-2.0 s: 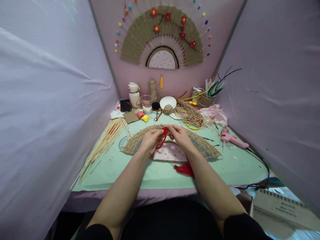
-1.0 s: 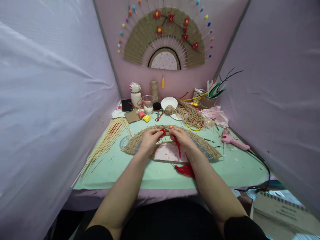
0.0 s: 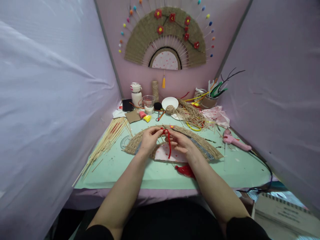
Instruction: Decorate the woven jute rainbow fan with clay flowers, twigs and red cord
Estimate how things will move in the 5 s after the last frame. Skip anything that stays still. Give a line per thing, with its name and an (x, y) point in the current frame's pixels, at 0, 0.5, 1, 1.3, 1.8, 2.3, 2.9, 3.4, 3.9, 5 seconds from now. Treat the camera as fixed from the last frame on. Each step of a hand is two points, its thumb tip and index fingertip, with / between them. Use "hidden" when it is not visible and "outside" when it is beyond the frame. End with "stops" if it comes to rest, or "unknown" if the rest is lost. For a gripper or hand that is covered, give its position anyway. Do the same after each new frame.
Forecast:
left hand: (164, 130)/(164, 130) (165, 131)/(165, 132) (165, 130)/(166, 131) (169, 128)/(169, 128) (165, 129)/(166, 129) (166, 130)/(166, 129) (166, 131)/(164, 132) (165, 130)/(162, 133) (165, 132)/(160, 134) (165, 132)/(162, 136)

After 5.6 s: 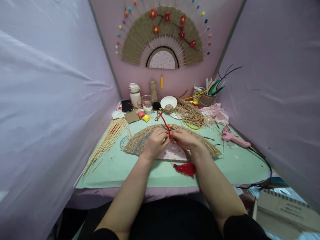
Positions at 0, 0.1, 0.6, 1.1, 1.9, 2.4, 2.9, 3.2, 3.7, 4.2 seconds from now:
red pipe-cleaner flower: (170, 135) (170, 135) (163, 130) (164, 130) (168, 133) (167, 130) (164, 131) (163, 132) (162, 129) (165, 132)
left hand: (170, 138)/(170, 140) (170, 138)/(170, 139) (162, 131)/(162, 132) (164, 131)/(163, 132) (168, 134)/(166, 134) (166, 130)/(164, 128) (165, 132)/(163, 130) (165, 133)/(164, 131) (161, 129)/(159, 128) (164, 132)/(164, 130)
right hand: (167, 132)/(170, 139) (168, 133)/(169, 138) (166, 132)/(163, 131) (165, 132)/(166, 134) (167, 129)/(167, 124) (168, 127)/(170, 124) (166, 128)/(167, 127) (165, 130)/(165, 133) (166, 128)/(166, 131) (167, 129)/(165, 129)

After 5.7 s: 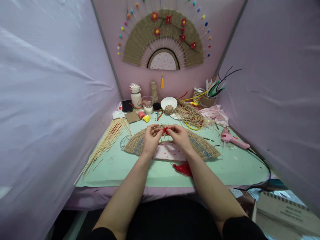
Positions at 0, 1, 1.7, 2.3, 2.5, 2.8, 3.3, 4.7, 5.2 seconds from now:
red pipe-cleaner flower: (165, 131) (166, 132) (163, 129) (162, 129) (162, 129) (163, 129) (162, 129) (154, 127) (157, 117)
left hand: (164, 130)/(159, 126) (165, 133)/(166, 129) (165, 131)/(165, 131) (164, 132)/(164, 132) (164, 132)/(164, 132) (164, 131)/(165, 132) (163, 129)/(164, 129) (155, 128)/(155, 128) (155, 119)/(156, 119)

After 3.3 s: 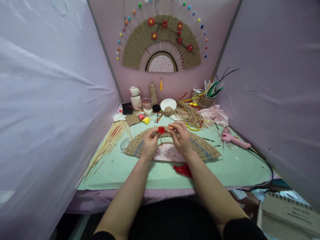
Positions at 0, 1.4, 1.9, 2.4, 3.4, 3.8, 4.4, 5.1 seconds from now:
red pipe-cleaner flower: (162, 131) (153, 129) (156, 119) (147, 118) (133, 116) (136, 118) (142, 120) (146, 122)
clear plastic cup of beads: (147, 107) (147, 107) (147, 107) (147, 107) (164, 112) (163, 114) stops
left hand: (162, 131)/(163, 130) (153, 130)/(154, 130) (154, 121)/(155, 121) unknown

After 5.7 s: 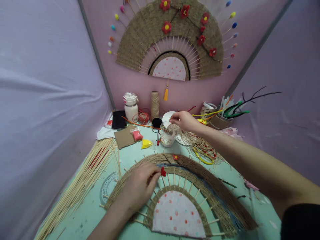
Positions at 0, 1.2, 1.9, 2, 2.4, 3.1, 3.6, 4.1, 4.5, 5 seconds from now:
red pipe-cleaner flower: (163, 172) (164, 184) stops
small pearl bead ornament: (169, 122) (168, 148) (173, 179) (172, 179) (173, 182) (173, 184) (169, 186) (168, 182) stops
left hand: (159, 173)/(162, 177) (157, 164)/(160, 160) (175, 190)/(168, 180) (174, 188)/(168, 179) (177, 191)/(171, 183) (177, 194)/(172, 184) (173, 189)/(167, 177) (171, 183)/(166, 175) (172, 182)/(165, 176) (172, 181)/(166, 178)
right hand: (170, 124)/(169, 126) (168, 145)/(169, 149) (176, 178)/(171, 171) (176, 180)/(172, 173) (175, 182)/(172, 177) (173, 184)/(171, 180) (169, 190)/(165, 184) (169, 185)/(167, 183) (171, 182)/(168, 181) (171, 182)/(169, 184)

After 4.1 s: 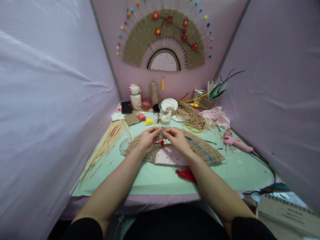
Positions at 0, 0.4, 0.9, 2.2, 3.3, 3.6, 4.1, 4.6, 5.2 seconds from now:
small pearl bead ornament: (162, 131) (162, 132) (163, 132) (164, 135) (164, 134) (165, 134) (165, 132) (165, 137) (164, 137)
left hand: (163, 129)/(161, 129) (164, 129)/(161, 130) (165, 130)/(161, 132) (166, 137)/(164, 137) (168, 133)/(167, 135) (168, 133)/(167, 135) (166, 133)/(165, 131) (163, 140)/(169, 134) (163, 137)/(165, 139)
right hand: (162, 132)/(162, 134) (164, 132)/(163, 133) (164, 133)/(164, 135) (163, 134)/(165, 134) (163, 133)/(163, 132) (164, 134)/(164, 133) (165, 132)/(165, 133) (162, 139)/(166, 135) (163, 139)/(167, 134)

